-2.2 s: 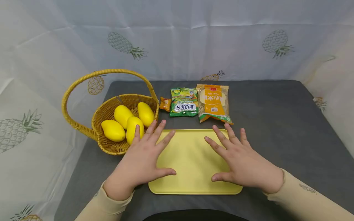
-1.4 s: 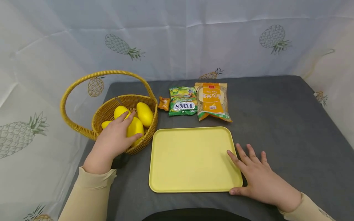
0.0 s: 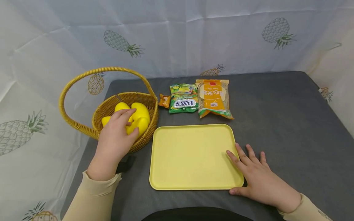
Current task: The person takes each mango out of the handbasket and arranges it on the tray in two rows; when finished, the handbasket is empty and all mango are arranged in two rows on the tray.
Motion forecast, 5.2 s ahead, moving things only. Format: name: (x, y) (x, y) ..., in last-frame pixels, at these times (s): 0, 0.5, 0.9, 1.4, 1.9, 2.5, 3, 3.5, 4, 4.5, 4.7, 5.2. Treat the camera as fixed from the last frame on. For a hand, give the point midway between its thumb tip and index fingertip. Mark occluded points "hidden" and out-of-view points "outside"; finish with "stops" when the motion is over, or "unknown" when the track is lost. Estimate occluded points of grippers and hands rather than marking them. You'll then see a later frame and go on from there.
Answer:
yellow mango: (137, 127) (136, 133) (135, 132) (142, 123) (168, 134) (168, 138) (168, 139) stops
left hand: (135, 120) (136, 134) (134, 132) (141, 123) (167, 135) (168, 139) (168, 140) (148, 115) (137, 97) (146, 113) stops

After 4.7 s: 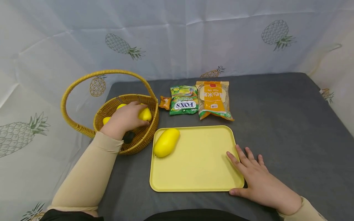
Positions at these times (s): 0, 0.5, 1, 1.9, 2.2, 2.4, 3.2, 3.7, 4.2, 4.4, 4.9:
yellow mango: (143, 114) (143, 114) (142, 114) (138, 111) (164, 119) (182, 125) (209, 139) (211, 140) (210, 141) (211, 141) (208, 142)
left hand: (147, 115) (148, 116) (146, 115) (142, 115) (168, 126) (187, 134) (216, 149) (218, 151) (218, 152) (218, 152) (207, 146)

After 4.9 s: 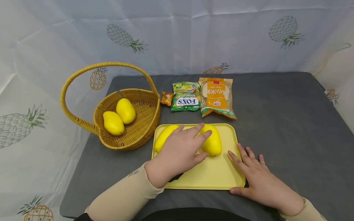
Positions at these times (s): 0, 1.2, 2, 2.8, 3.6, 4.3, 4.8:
yellow mango: (126, 110) (126, 110) (128, 111) (129, 104) (144, 119) (174, 158) (174, 166)
left hand: (209, 144) (129, 102) (131, 112) (132, 106) (149, 123) (180, 166) (179, 175)

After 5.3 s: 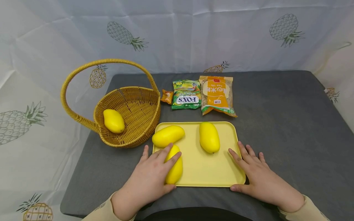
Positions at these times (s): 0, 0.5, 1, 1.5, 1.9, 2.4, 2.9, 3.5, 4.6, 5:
yellow mango: (173, 164) (174, 165) (182, 164) stops
yellow mango: (113, 121) (113, 121) (113, 121) (113, 121) (113, 121) (123, 118) (131, 116) (139, 106) (199, 145) (211, 166)
left hand: (178, 174) (178, 174) (140, 131) (113, 102) (120, 108) (125, 115) (129, 118) (134, 109) (197, 154) (213, 178)

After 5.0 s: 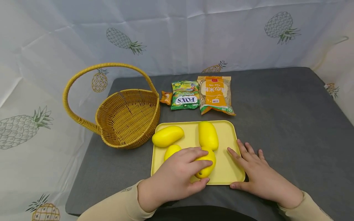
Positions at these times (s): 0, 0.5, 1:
yellow mango: (205, 162) (211, 172) (214, 167)
left hand: (210, 175) (218, 188) (217, 185)

